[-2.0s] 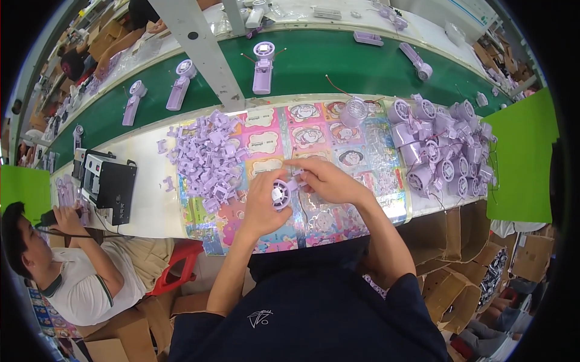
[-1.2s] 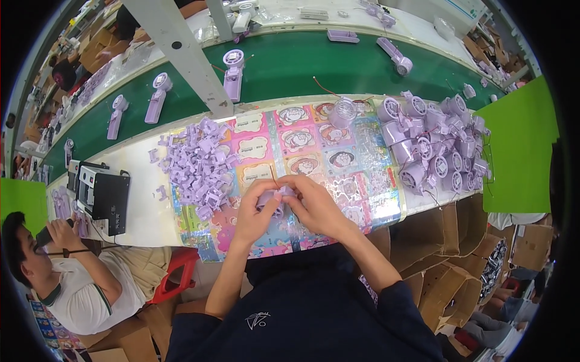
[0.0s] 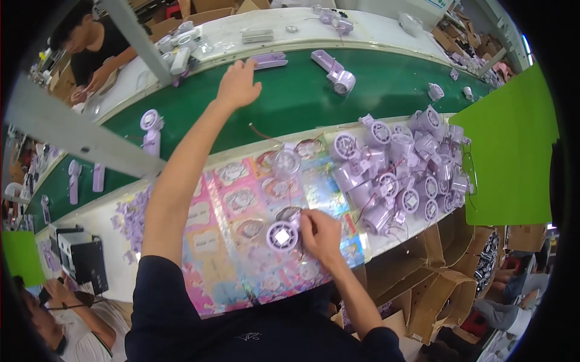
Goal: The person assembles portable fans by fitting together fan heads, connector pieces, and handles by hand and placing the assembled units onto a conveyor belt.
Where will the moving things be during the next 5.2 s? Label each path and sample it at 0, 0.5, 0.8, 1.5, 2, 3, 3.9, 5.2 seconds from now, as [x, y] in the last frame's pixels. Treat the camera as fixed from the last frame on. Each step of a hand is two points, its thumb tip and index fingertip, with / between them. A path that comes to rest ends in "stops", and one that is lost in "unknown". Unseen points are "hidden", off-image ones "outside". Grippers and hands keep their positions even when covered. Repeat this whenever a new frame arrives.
purple round fan head: [282, 236] [296, 193] [294, 202] [269, 265] [271, 314] [264, 256] [129, 169] [129, 169]
purple round fan head: [343, 81] [343, 81] [343, 81] [343, 81] [343, 81] [343, 81] [266, 84] [203, 291]
purple fan handle shell: [269, 61] [308, 64] [304, 69] [221, 241] [231, 285] [226, 264] [129, 191] [129, 191]
purple fan handle shell: [324, 61] [324, 61] [313, 56] [210, 205] [208, 199] stops
small purple connector piece: [295, 220] [294, 242] [292, 239] [293, 241] [293, 242] [258, 209] [191, 112] [191, 112]
left hand: [256, 84]/[254, 63] [294, 72]/[302, 62] [290, 78]/[293, 69] [223, 237]/[217, 217] [240, 272]/[234, 251] [247, 235]/[243, 218] [268, 97]/[270, 74] [227, 280]/[215, 256]
right hand: [303, 217]/[304, 213] [304, 227]/[307, 223] [303, 225]/[305, 223] [272, 247]/[272, 227] [304, 269]/[297, 246] [291, 238]/[295, 211] [285, 224]/[293, 215] [211, 218]/[194, 203]

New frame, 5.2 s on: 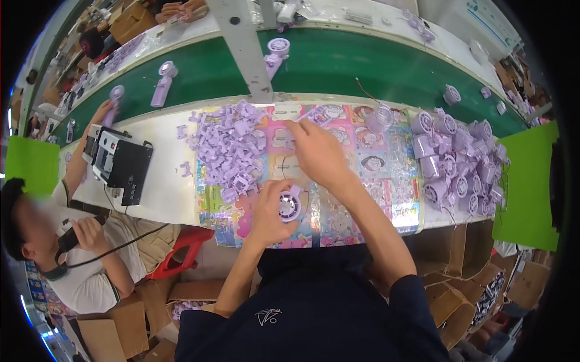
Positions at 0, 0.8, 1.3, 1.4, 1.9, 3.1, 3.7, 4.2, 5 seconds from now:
purple round fan head: [287, 205] [297, 200] [311, 215] [313, 217] [316, 217] [359, 214] [370, 203] [364, 201] [289, 46]
purple fan handle shell: [311, 116] [311, 116] [311, 116] [311, 116] [311, 116] [334, 175] [336, 202] [327, 198] [297, 71]
small purple connector piece: hidden [311, 184] [321, 195] [321, 196] [328, 200] [341, 221] [350, 202] [346, 199] [299, 55]
left hand: [290, 215]/[291, 185] [297, 210]/[300, 180] [316, 218]/[309, 185] [317, 209]/[310, 185] [314, 197]/[316, 196] [324, 192]/[335, 158] [334, 217]/[346, 186] [335, 208]/[340, 187] [292, 60]/[284, 55]
right hand: [299, 146]/[288, 128] [309, 185]/[309, 176] [315, 198]/[313, 187] [315, 200]/[314, 188] [323, 209]/[322, 195] [347, 224]/[364, 196] [353, 211]/[375, 185] [351, 209]/[371, 181] [357, 189]/[360, 186]

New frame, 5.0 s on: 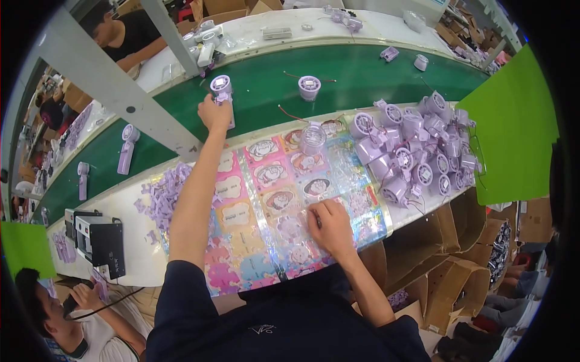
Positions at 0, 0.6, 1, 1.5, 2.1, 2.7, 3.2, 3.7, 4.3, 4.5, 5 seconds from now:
purple round fan head: [220, 85] [131, 138] stops
purple round fan head: [309, 87] [293, 94] [242, 227] [246, 246] [257, 230] [265, 245] [287, 232] [340, 182] stops
purple fan handle shell: [226, 114] [135, 164] stops
small purple connector piece: [223, 98] [198, 111] stops
small purple connector piece: hidden hidden hidden [215, 195] [268, 208] [278, 232] [299, 212] [358, 175] [364, 178] stops
left hand: [225, 100]/[217, 97] [290, 105]/[298, 91] [258, 231]/[257, 220] [259, 240]/[256, 221] [268, 231]/[260, 205] [269, 234]/[268, 224] [281, 222]/[278, 212] [198, 253]/[160, 242] [209, 256]/[174, 230] [160, 241]/[143, 231] [148, 203]/[144, 194]
right hand: [313, 215]/[314, 211] [313, 211]/[314, 208] [312, 213]/[313, 211] [222, 194]/[215, 185] [271, 206]/[272, 199] [279, 236]/[277, 222] [303, 209]/[304, 199] [353, 191]/[367, 173] [352, 277]/[347, 279] [353, 275]/[342, 275] [345, 277]/[345, 274]

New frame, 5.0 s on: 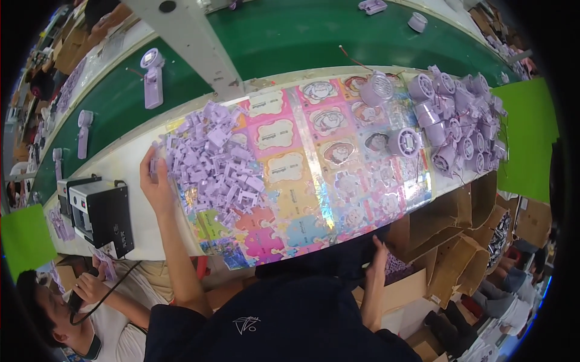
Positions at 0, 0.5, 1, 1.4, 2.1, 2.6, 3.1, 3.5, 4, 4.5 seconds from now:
purple fan handle shell: [372, 5] [372, 5] [372, 5] [372, 5] [372, 5] [372, 5] [372, 5] [372, 5] [372, 5] [276, 3]
small purple connector piece: hidden hidden hidden hidden hidden hidden hidden [259, 184] [259, 179] [282, 159]
left hand: [159, 159]/[153, 149] [156, 158]/[154, 151] [169, 156]/[158, 144] [158, 159]/[156, 151] [152, 161]/[151, 155] [151, 162]/[150, 156] [159, 162]/[158, 153] [159, 161]/[162, 151] [261, 99]/[258, 85] [272, 13]/outside
right hand: [372, 238]/[370, 235] [348, 253]/[357, 241] [278, 200]/[275, 178] [371, 247]/[365, 247] [370, 259]/[375, 258] [370, 240]/[373, 246] [297, 208]/[301, 198] [267, 188]/[266, 177] [266, 184]/[263, 173] [290, 163]/[292, 156]

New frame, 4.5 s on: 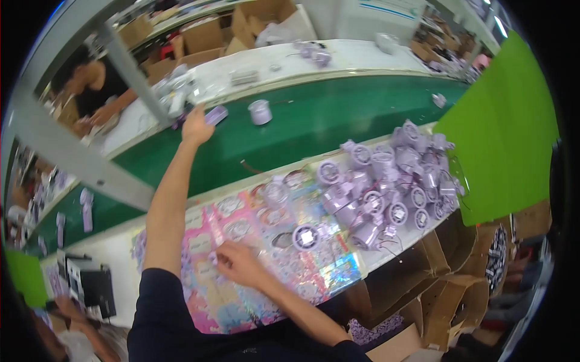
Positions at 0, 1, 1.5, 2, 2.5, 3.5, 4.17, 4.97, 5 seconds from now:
purple round fan head: [260, 112] [248, 118] [239, 152] [209, 300] [233, 309] [242, 318] [268, 292] [263, 300] [264, 300]
purple fan handle shell: [215, 116] [222, 216] [222, 216] [222, 216] [222, 216] [222, 216] [225, 207] [241, 287] [241, 287]
small purple connector piece: [214, 258] [217, 253] [247, 240] [253, 275] [266, 298] [257, 305] [251, 301] [244, 296] [245, 296]
left hand: [214, 125]/[207, 105] [243, 126]/[248, 99] [248, 156]/[244, 138] [223, 296]/[218, 267] [246, 307]/[243, 279] [253, 297]/[255, 294] [213, 216]/[233, 204] [249, 299]/[254, 271] [250, 300]/[254, 272]
right hand: [221, 261]/[222, 256] [221, 258]/[221, 249] [248, 238]/[246, 221] [269, 268]/[270, 243] [274, 296]/[270, 274] [261, 307]/[265, 302] [268, 256]/[281, 253] [284, 297]/[265, 283] [284, 297]/[264, 284]

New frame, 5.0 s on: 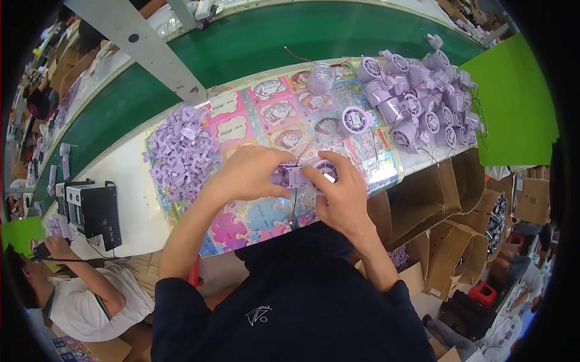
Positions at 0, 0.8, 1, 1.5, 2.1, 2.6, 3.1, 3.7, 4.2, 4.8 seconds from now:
purple round fan head: [324, 174] [337, 168] [338, 164] [249, 39] [194, 52] stops
purple fan handle shell: [282, 175] [292, 175] [291, 170] [234, 69] [209, 68] stops
small purple connector piece: [295, 176] [313, 175] [314, 169] [241, 54] [211, 53] [211, 53] [211, 53] [211, 53] hidden hidden
small purple connector piece: hidden hidden hidden hidden hidden [284, 168] [283, 174] [278, 184] [274, 193] [281, 190]
left hand: [287, 195]/[292, 162] [303, 183]/[303, 163] [301, 179]/[302, 157] [234, 55]/[228, 60] [281, 143]/[274, 127] [290, 165]/[288, 151] [289, 170]/[288, 158] [295, 181]/[294, 176] [290, 182]/[289, 177] [276, 170]/[285, 174]
right hand: [326, 190]/[309, 170] [327, 181]/[317, 160] [328, 174]/[321, 151] [312, 168]/[313, 160] [315, 166]/[316, 161] [316, 164]/[317, 160] [318, 162]/[320, 158] [323, 167]/[324, 163] stops

